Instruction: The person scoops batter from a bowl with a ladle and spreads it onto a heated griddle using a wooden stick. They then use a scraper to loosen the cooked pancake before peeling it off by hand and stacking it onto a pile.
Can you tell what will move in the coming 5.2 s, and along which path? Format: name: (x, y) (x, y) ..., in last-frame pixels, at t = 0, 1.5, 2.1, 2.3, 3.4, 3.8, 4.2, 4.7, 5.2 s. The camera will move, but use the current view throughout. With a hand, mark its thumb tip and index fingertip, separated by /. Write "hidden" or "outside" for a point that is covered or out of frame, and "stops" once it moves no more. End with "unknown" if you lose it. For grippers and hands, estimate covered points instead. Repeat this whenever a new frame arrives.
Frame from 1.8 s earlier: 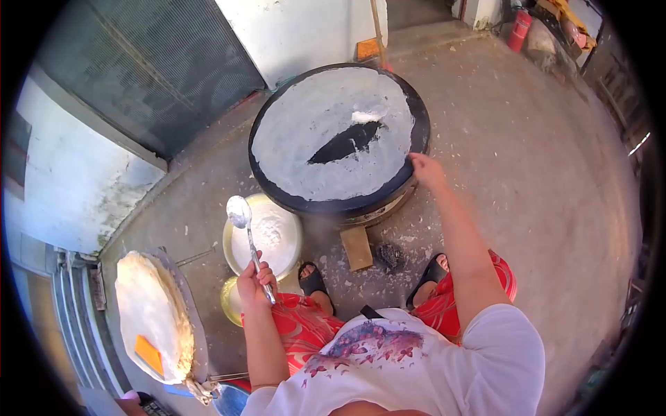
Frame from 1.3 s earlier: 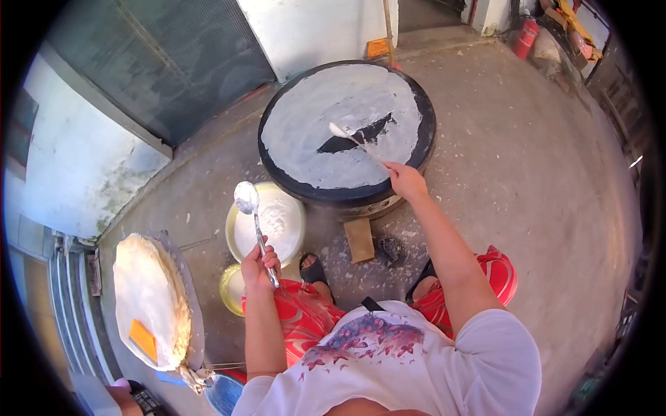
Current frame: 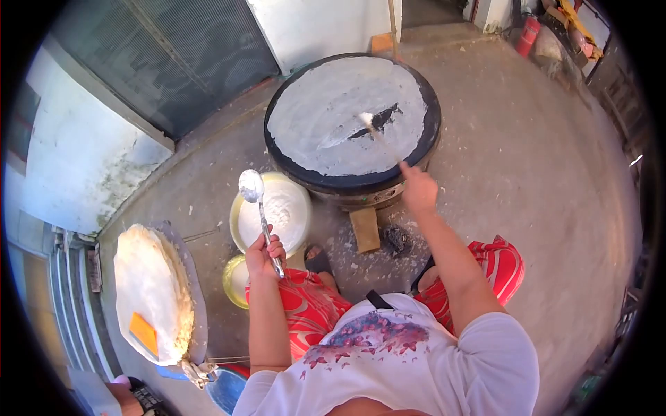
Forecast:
metal ladle: (262, 216) (269, 216) (264, 218) (260, 221) (266, 225) (239, 225) (229, 233) (263, 249) (268, 251)
wooden spreading stick: (390, 149) (412, 159) (372, 178) (370, 179) (294, 214) (348, 203) (407, 180) (384, 163) (398, 144)
left hand: (262, 234)/(268, 227) (267, 233)/(275, 227) (264, 236)/(271, 230) (260, 238)/(266, 232) (262, 240)/(268, 238) (238, 243)/(245, 238) (227, 247)/(234, 243) (259, 257)/(266, 258) (268, 268)/(277, 264)
right hand: (410, 183)/(404, 165) (426, 188)/(423, 181) (393, 201)/(393, 199) (388, 206)/(395, 214) (326, 232)/(318, 216) (382, 238)/(379, 220) (412, 204)/(415, 184) (403, 191)/(400, 178) (408, 175)/(408, 163)

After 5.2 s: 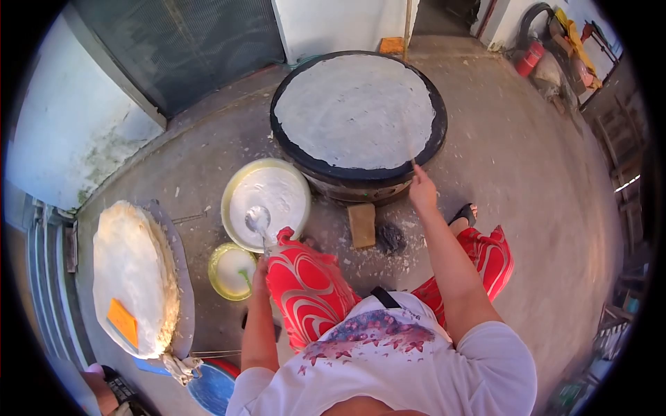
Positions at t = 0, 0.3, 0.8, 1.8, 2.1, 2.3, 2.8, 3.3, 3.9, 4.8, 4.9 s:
wooden spreading stick: (409, 144) (364, 162) (377, 131) (360, 152) (254, 217) (251, 247) (246, 256) (247, 250) (242, 252) (279, 186) (289, 190)
green spatula: (247, 278) (247, 278) (247, 278) (247, 278) (244, 279) (248, 280) (252, 276) (253, 271) (246, 285) (235, 278) (247, 294)
left hand: (264, 258)/(273, 254) (262, 272)/(261, 269) (260, 291)/(260, 289) (256, 291)/(255, 288) (256, 294)/(244, 288) (264, 296)/(247, 292) (260, 298)/(264, 297) (261, 300)/(265, 299) (244, 306)/(245, 310) (236, 289)/(224, 281) (215, 293)/(200, 281)
right hand: (416, 174)/(416, 163) (372, 176)/(371, 158) (381, 145)/(377, 135) (368, 169)/(364, 157) (299, 227)/(289, 219) (279, 235)/(268, 228) (258, 250)/(256, 249) (258, 246)/(252, 246) (265, 244)/(256, 243) (306, 210)/(302, 200) (311, 213)/(308, 201)

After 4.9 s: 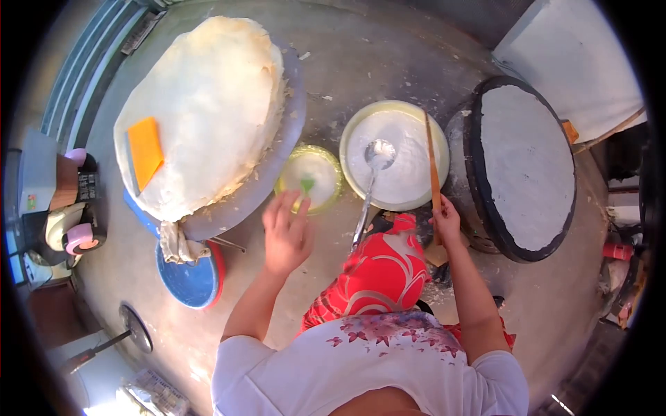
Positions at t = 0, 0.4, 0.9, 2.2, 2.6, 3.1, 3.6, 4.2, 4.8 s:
wooden spreading stick: (433, 170) (424, 182) stops
orange scraper with metal blade: (144, 153) (144, 153) (137, 128) (550, 260) (533, 262) (503, 311) (489, 324) (485, 324) (479, 319)
left hand: (308, 223)/(304, 200) (151, 170)/(146, 162) (134, 156)/(134, 155) (430, 287)/(450, 271) (424, 288)/(442, 273) (464, 294)/(475, 273) (397, 240)/(401, 235) (313, 187)/(311, 190) (306, 190)/(304, 182)
right hand: (436, 209)/(440, 195) (427, 243)/(429, 232) (434, 269)/(434, 263) (544, 274)/(547, 271) (531, 276)/(536, 272) (502, 318)/(507, 306) (485, 332)/(492, 317) (480, 330)/(486, 316) (476, 325)/(483, 310)

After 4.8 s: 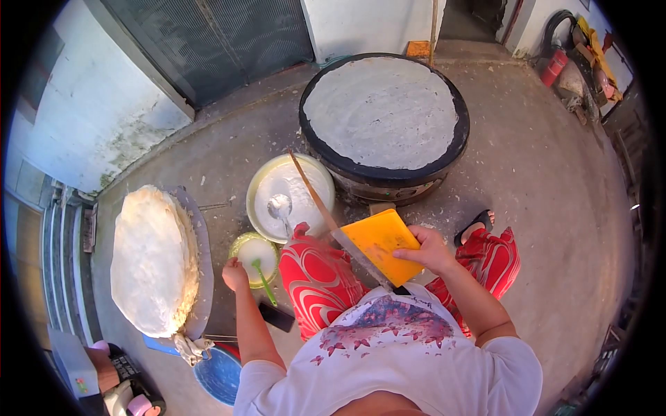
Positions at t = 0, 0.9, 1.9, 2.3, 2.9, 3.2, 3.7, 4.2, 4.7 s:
orange scraper with metal blade: (382, 249) (395, 242) (409, 224) (408, 226) (428, 191) (463, 125) (441, 95) (473, 107) (461, 91)
left hand: (239, 263)/(235, 260) (289, 180)/(288, 178) (326, 138)/(321, 138) (258, 224)/(257, 217) (244, 256)/(238, 253) (292, 241)/(281, 226) (322, 228)/(309, 215) (326, 212)/(316, 200) (327, 190)/(319, 179)
right hand: (396, 255)/(395, 240) (406, 243)/(408, 233) (419, 226)/(419, 218) (421, 227)/(420, 218) (443, 192)/(444, 184) (473, 139)/(476, 129) (454, 108)/(451, 102) (481, 108)/(486, 102) (469, 86)/(478, 79)

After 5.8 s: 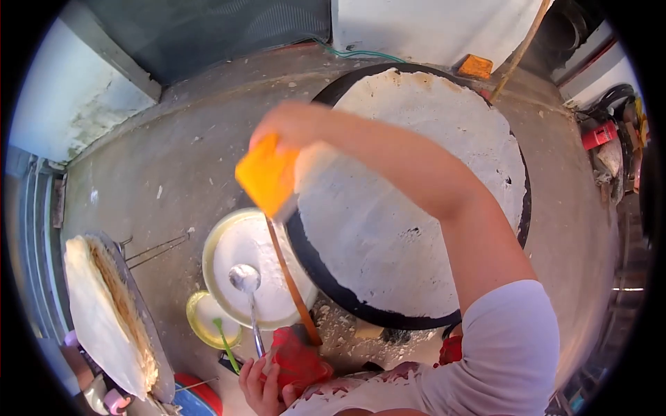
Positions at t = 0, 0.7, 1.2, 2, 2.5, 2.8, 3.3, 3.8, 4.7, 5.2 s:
orange scraper with metal blade: (268, 177) (488, 286) (486, 300) (400, 352) (394, 337) (400, 311) (371, 284) (402, 360) (416, 410) (360, 333)
large thin pancake: (406, 200) (406, 200) (406, 200) (406, 200) (426, 192) (431, 182) (443, 183) (487, 209) (404, 233) (111, 339)
left hand: (290, 386)/(275, 364) outside outside (347, 332)/(357, 317) (373, 271)/(371, 265) (384, 243)/(383, 236) (407, 232)/(407, 228) (462, 306)/(473, 305) (277, 251)/(268, 247) unknown
right hand: (282, 150)/(255, 147) (499, 294)/(514, 275) (488, 308)/(501, 301) (420, 358)/(415, 353) (405, 350)/(405, 341) (409, 322)/(408, 315) (380, 294)/(373, 284) (423, 369)/(423, 362) (456, 399)/(458, 386) (410, 341)/(641, 184)

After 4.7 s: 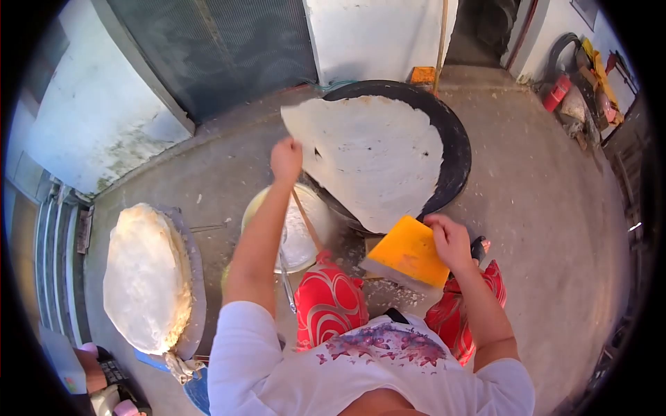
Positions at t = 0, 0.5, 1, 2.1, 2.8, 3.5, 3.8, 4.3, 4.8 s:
wooden spreading stick: (308, 224) (308, 224) (308, 224) (308, 224) (308, 224) (309, 225) (343, 155) (372, 176) (269, 235)
orange scraper with metal blade: (410, 255) (330, 129) (107, 174) (271, 211) (141, 249) (151, 248) stops
large thin pancake: (369, 156) (217, 148) (80, 197) (150, 279) stops
left hand: (300, 144)/(296, 147) (130, 154)/(128, 150) (39, 245)/(37, 243) (156, 358)/(151, 349) (151, 260)/(150, 258) (226, 300)/(225, 294) (246, 308)/(246, 303) (256, 304)/(256, 298) (265, 306)/(261, 301)
right hand: (435, 232)/(429, 218) (322, 79)/(328, 51) (65, 136)/(62, 129) (258, 190)/(263, 196) (234, 238)/(239, 236) (317, 261)/(321, 259) (373, 204)/(367, 182) (393, 213)/(385, 192) (312, 246)/(299, 234)

